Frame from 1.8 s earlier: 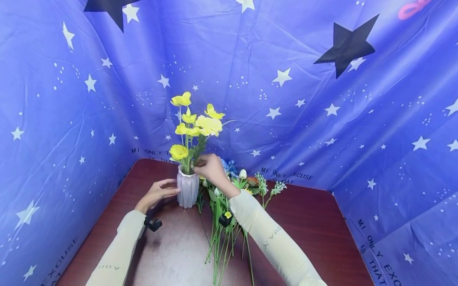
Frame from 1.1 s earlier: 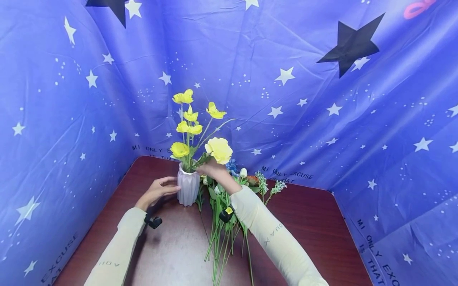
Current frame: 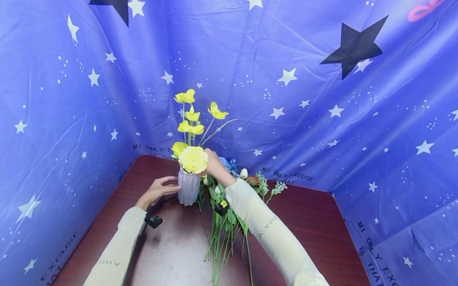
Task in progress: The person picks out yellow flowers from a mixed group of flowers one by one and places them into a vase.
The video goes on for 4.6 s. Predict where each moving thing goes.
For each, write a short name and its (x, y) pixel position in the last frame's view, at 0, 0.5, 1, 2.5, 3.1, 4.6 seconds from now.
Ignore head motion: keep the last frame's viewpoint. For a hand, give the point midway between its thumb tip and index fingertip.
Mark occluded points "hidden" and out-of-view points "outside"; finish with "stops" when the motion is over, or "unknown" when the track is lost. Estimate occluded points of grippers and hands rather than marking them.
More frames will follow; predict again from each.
right hand: (203, 167) (210, 171) (213, 178) (210, 217) (210, 224) (212, 219)

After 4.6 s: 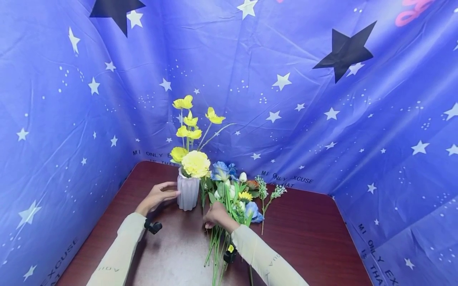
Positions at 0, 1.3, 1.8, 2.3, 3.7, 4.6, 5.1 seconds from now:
smaller yellow carnation: (205, 183) (207, 172) (211, 156) (227, 153) (277, 121) (287, 118) (289, 120)
right hand: (211, 223) (220, 210) (219, 209) (216, 208) (227, 163) (226, 149) (226, 148)

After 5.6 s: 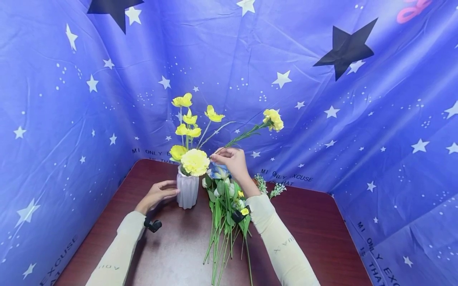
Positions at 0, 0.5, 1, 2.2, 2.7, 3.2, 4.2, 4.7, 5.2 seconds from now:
smaller yellow carnation: (270, 122) (254, 120) (237, 121) (234, 147) (233, 145) (237, 158) (232, 127) (233, 137) (227, 140)
right hand: (218, 155) (211, 160) (206, 166) (200, 177) (199, 174) (196, 166) (195, 162) (196, 166) (195, 173)

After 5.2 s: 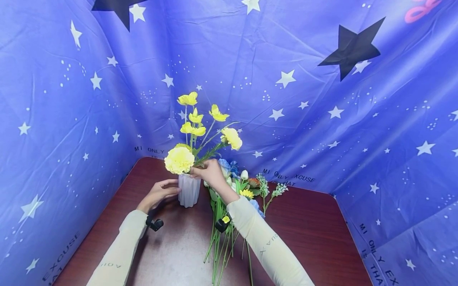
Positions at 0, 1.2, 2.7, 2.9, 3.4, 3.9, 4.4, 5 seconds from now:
smaller yellow carnation: (230, 139) (217, 138) (228, 144) stops
right hand: (197, 172) (199, 174) (209, 174) (214, 174) (233, 170) (249, 177) (255, 189) (258, 210)

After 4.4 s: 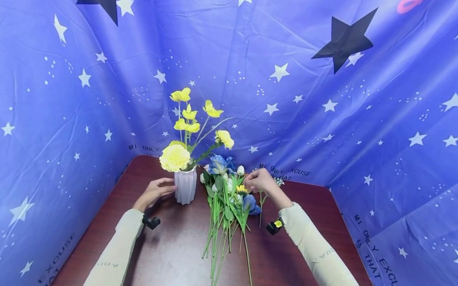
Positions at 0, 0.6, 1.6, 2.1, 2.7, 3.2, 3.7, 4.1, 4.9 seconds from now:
right hand: (251, 185) (254, 205) (249, 223) stops

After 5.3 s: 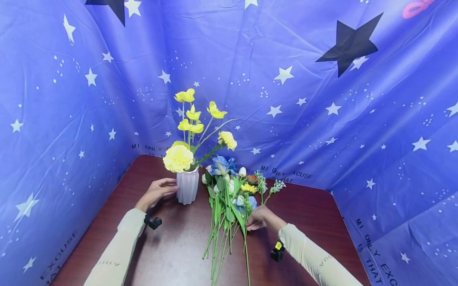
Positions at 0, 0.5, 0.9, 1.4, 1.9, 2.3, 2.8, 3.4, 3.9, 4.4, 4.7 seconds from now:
yellow sunflower with leafy stem: (248, 192) (248, 189) (246, 184) (249, 174) (255, 150) (253, 135) (247, 126) (235, 124) (220, 129) (214, 133) (209, 134)
right hand: (252, 225) (254, 222) (255, 216) (259, 205) (256, 181) (248, 169) (236, 157) (221, 151) (210, 155) (206, 157) (206, 161)

